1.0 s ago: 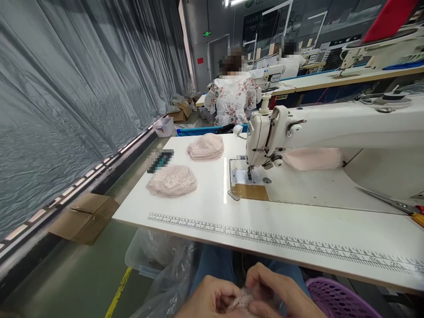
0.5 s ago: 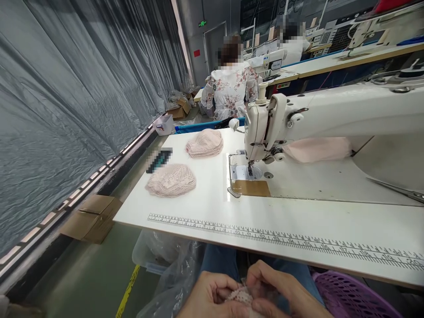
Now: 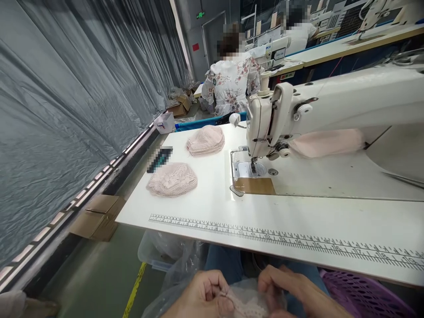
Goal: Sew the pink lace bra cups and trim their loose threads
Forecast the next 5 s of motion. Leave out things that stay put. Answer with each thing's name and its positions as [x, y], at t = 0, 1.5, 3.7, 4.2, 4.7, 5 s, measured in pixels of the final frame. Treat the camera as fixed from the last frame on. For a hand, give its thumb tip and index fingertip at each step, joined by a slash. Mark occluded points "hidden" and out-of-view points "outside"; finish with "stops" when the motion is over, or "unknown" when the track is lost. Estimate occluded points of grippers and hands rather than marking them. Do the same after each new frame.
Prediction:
pink lace bra cup with sheer mesh: [244, 302] outside outside [229, 316] outside outside
left hand: [232, 303]/[228, 302] outside outside outside outside outside

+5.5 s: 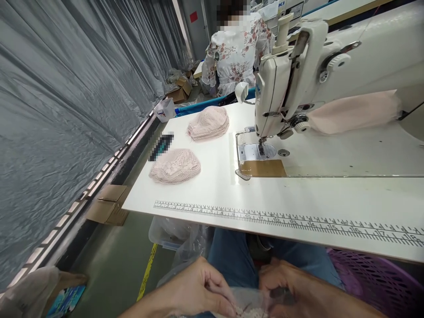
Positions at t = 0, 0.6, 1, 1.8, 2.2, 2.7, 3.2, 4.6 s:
pink lace bra cup with sheer mesh: [248, 305] [232, 298] [225, 299] [223, 301] [229, 301] [230, 296] [240, 300] [232, 280]
left hand: outside/[239, 309] [218, 316]/[207, 305] [209, 308]/[198, 298] [216, 307]/[202, 294] outside/[216, 306] outside/[217, 313] outside/[228, 311] [205, 300]/[192, 297]
right hand: outside/[269, 317] [259, 317]/[247, 281] [244, 294]/[257, 299] outside/[246, 316] [243, 313]/[256, 306] [250, 310]/[252, 307] [254, 315]/[252, 315] [252, 283]/[250, 292]

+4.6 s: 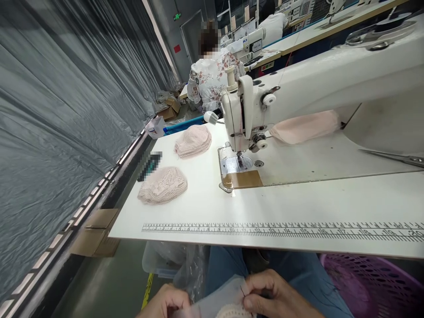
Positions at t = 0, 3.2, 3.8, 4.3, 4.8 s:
pink lace bra cup with sheer mesh: [222, 303] [216, 310] stops
left hand: outside outside outside outside [185, 317]/outside
right hand: [241, 303]/[241, 314] outside/[222, 287] [240, 314]/[224, 286] [248, 314]/[224, 284] [242, 288]/[225, 281]

